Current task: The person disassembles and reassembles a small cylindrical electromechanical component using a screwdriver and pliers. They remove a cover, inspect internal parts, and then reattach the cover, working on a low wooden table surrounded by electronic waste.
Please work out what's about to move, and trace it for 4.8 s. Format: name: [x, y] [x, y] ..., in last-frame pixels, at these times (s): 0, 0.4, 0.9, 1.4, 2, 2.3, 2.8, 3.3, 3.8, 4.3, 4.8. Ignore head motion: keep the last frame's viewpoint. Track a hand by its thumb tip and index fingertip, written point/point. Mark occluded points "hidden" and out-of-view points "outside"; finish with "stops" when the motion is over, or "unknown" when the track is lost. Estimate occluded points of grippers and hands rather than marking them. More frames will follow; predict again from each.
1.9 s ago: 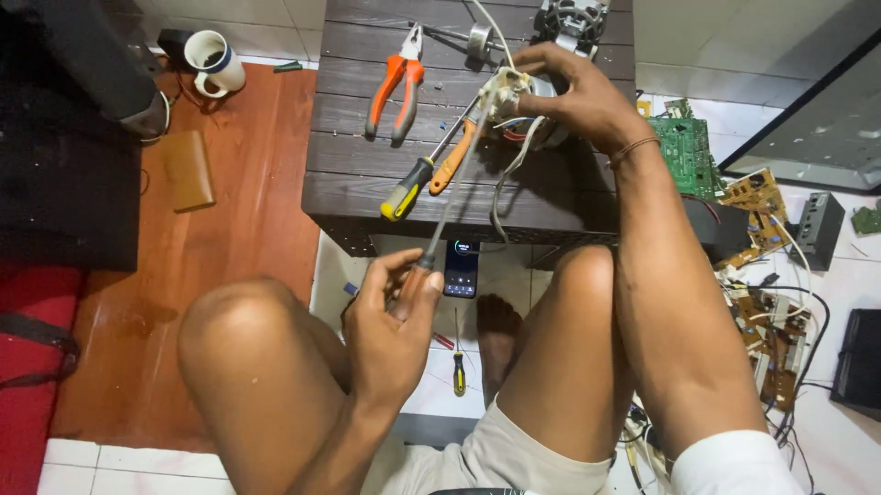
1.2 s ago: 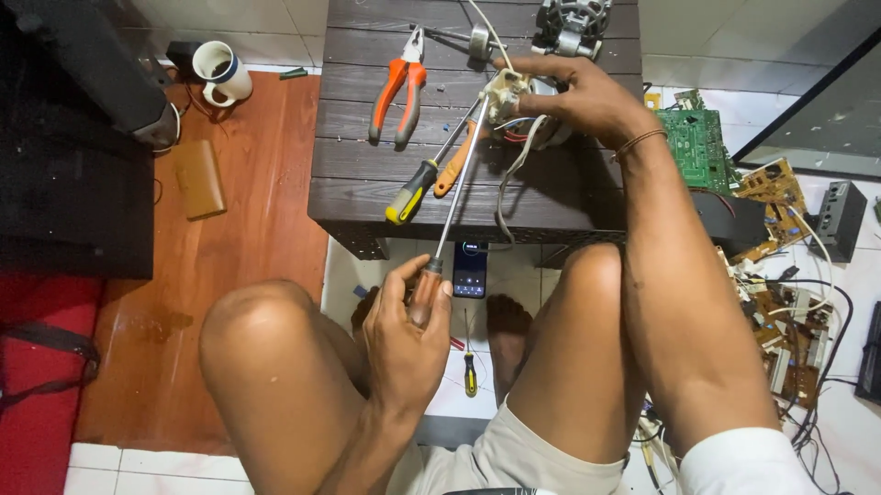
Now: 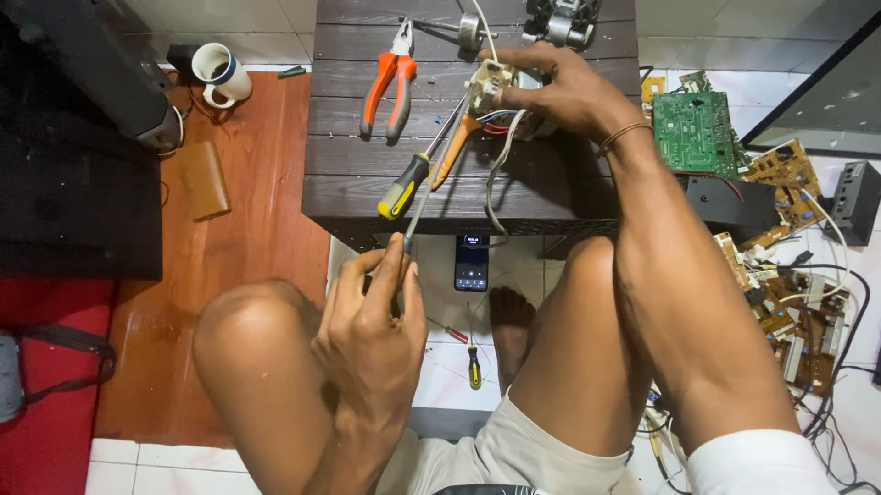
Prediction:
long screwdriver with brown handle: [417, 213] [431, 220] [440, 223] [438, 228] [443, 222] [442, 222] [442, 219] [445, 220] [450, 223] [443, 230] [445, 233]
left hand: [405, 275]/[399, 237] [427, 274]/[414, 245] [414, 247]/[438, 252] [417, 261]/[423, 253] [434, 256]/[431, 259] [421, 254]/[431, 249] [430, 255]/[426, 236] [433, 253]/[435, 236] [447, 250]/[448, 234] [419, 233]/[440, 223] [434, 240]/[454, 220]

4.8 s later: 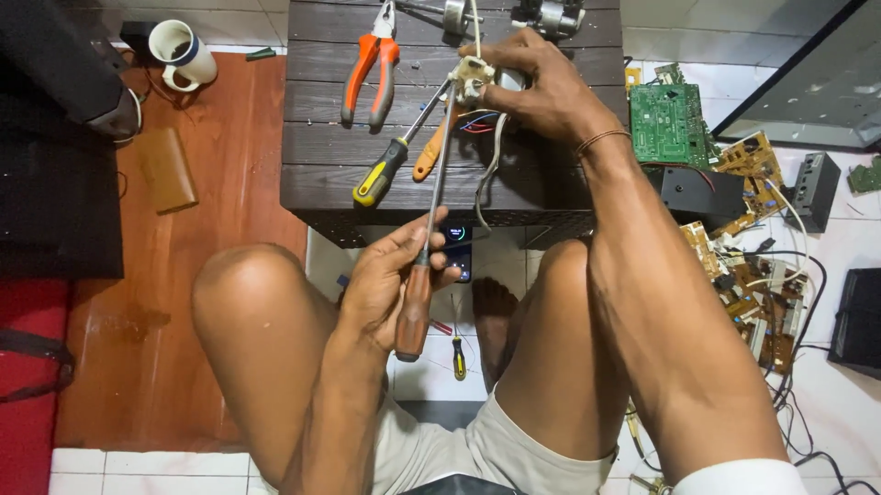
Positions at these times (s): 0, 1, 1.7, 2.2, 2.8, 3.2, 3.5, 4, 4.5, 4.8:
long screwdriver with brown handle: [431, 226] [417, 269] [437, 217] stops
fan motor with white plastic gearbox: [494, 88] [505, 76] [505, 77] [504, 73] [503, 73] [502, 75] [502, 75] [497, 79] stops
left hand: [420, 233]/[440, 211] [410, 312]/[410, 295] [433, 277]/[417, 248] [435, 283]/[419, 253] [435, 282]/[419, 253] [435, 282]/[419, 254] [435, 282]/[419, 252] [426, 270]/[412, 234] [424, 266]/[410, 238] [420, 270]/[420, 249]
right hand: [476, 98]/[464, 55] [495, 72]/[488, 38] [493, 76]/[488, 42] [492, 77]/[493, 37] [492, 77]/[492, 37] [491, 76]/[490, 36] [491, 77]/[491, 39] [482, 81]/[479, 43] [465, 87]/[469, 45] [476, 72]/[478, 34]

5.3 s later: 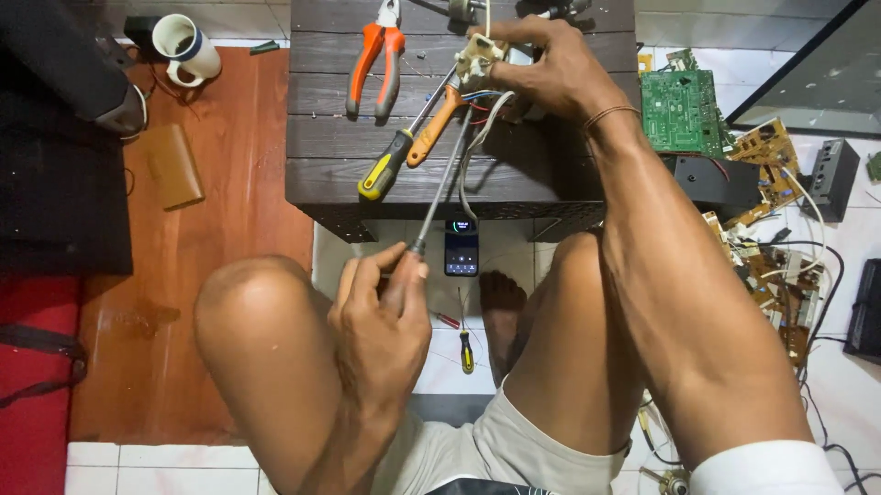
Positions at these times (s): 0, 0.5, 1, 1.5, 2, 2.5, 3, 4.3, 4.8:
long screwdriver with brown handle: [429, 220] [435, 216] [434, 220] [439, 224] [435, 222] [436, 227] [441, 228] [446, 233] [446, 237]
left hand: [416, 272]/[403, 254] [426, 269]/[401, 262] [414, 265]/[411, 257] [414, 271]/[418, 252] [408, 278]/[409, 263] [413, 268]/[434, 269] [414, 266]/[426, 251] [421, 268]/[430, 250] [433, 271]/[441, 258]

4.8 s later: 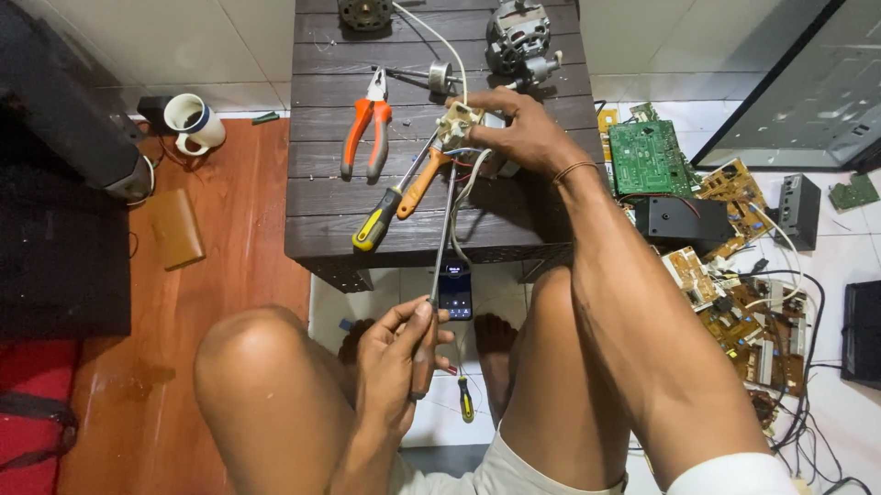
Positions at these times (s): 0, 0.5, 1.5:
left hand: [426, 312]/[433, 300] [424, 324]/[408, 294] [426, 322]/[410, 313]

